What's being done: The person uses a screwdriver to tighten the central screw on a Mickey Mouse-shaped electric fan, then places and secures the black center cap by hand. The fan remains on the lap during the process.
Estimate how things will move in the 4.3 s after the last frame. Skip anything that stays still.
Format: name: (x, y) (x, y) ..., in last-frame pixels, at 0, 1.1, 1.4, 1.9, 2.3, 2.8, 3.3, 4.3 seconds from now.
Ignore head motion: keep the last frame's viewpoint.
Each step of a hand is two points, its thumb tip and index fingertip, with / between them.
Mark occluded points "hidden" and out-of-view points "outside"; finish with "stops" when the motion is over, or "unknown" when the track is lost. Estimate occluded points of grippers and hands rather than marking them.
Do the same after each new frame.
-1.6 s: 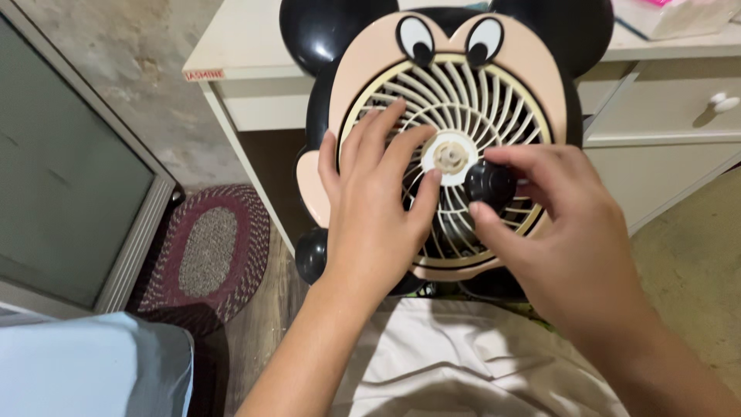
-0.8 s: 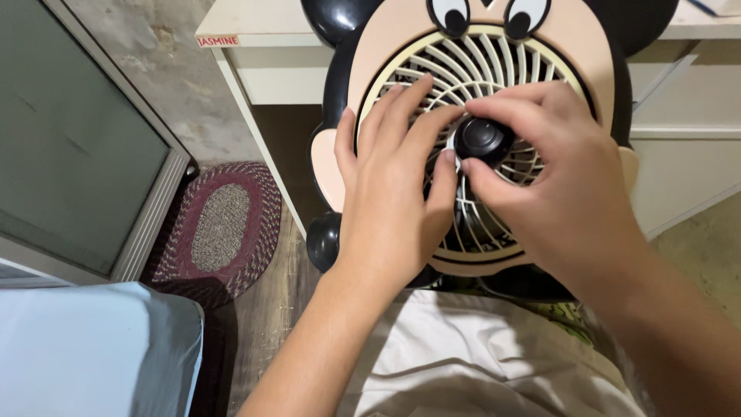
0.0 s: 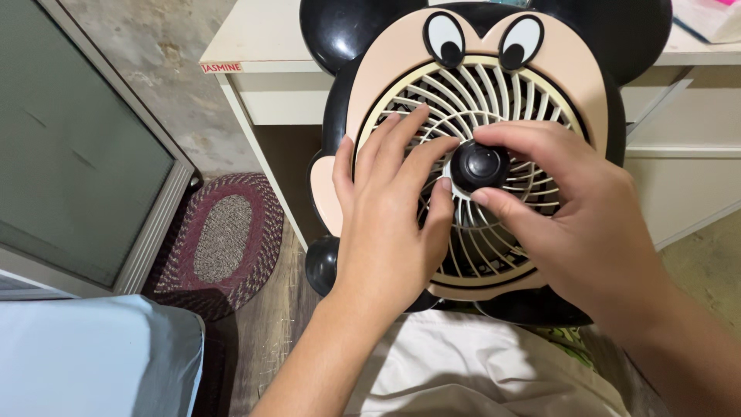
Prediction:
left hand: (441, 188)/(449, 144) (458, 187)/(458, 143) (464, 190)/(459, 150) (461, 187)/(453, 146) (456, 183)/(456, 145) (402, 167)/(388, 119) (397, 179)/(384, 123) (396, 182)/(387, 125)
right hand: (481, 196)/(486, 136) (485, 192)/(504, 148) (478, 192)/(509, 149) (496, 187)/(519, 143) (486, 189)/(506, 144) (473, 192)/(482, 139) (474, 197)/(476, 134) (481, 200)/(491, 138)

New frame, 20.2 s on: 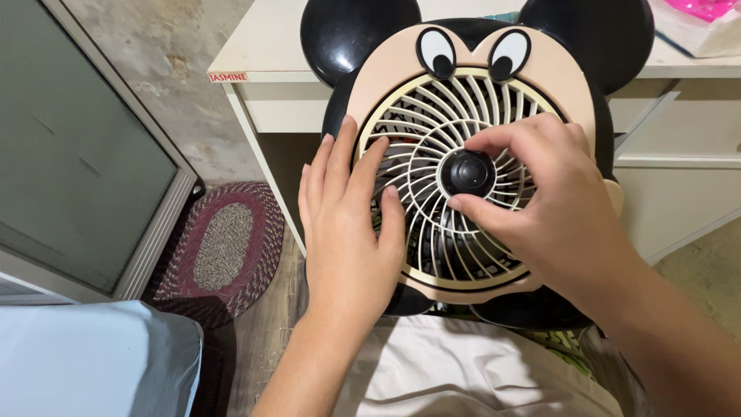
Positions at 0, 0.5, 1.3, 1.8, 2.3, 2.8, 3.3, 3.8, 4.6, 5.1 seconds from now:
Mickey Mouse-shaped electric fan: (467, 159) (468, 157) (470, 158) (470, 157) (471, 157) (480, 158) stops
left hand: (388, 194)/(380, 141) (388, 194)/(379, 142) (380, 187)/(321, 124) (378, 190)/(318, 125) (376, 188)/(319, 126) (380, 188)/(326, 128) stops
right hand: (460, 206)/(474, 143) (457, 203)/(476, 138) (457, 206)/(478, 149) (456, 201)/(477, 146) (458, 202)/(478, 146) (462, 199)/(486, 151) (456, 200)/(493, 157) (457, 196)/(498, 157) (456, 198)/(487, 155) (456, 197)/(486, 145)

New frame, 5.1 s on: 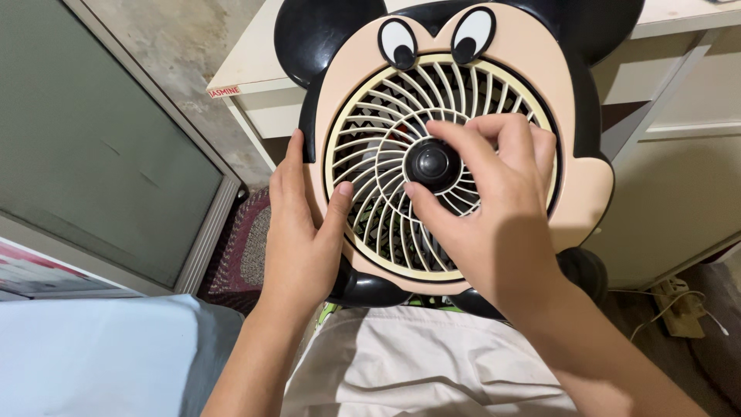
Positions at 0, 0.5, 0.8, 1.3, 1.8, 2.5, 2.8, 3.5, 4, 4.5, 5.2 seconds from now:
Mickey Mouse-shaped electric fan: (447, 151) (447, 151) (447, 151) (438, 152) (420, 150) (409, 154) (413, 151) stops
left hand: (346, 186)/(295, 133) (346, 186)/(294, 134) (346, 186)/(294, 134) (341, 188)/(290, 135) (334, 191)/(281, 135) stops
right hand: (414, 192)/(434, 137) (406, 191)/(440, 146) (403, 188)/(444, 148) (403, 187)/(438, 147) (405, 190)/(434, 143) (403, 194)/(426, 144) (398, 186)/(436, 148) (404, 188)/(448, 152) (405, 190)/(434, 146) (406, 194)/(423, 143) (404, 192)/(424, 144)

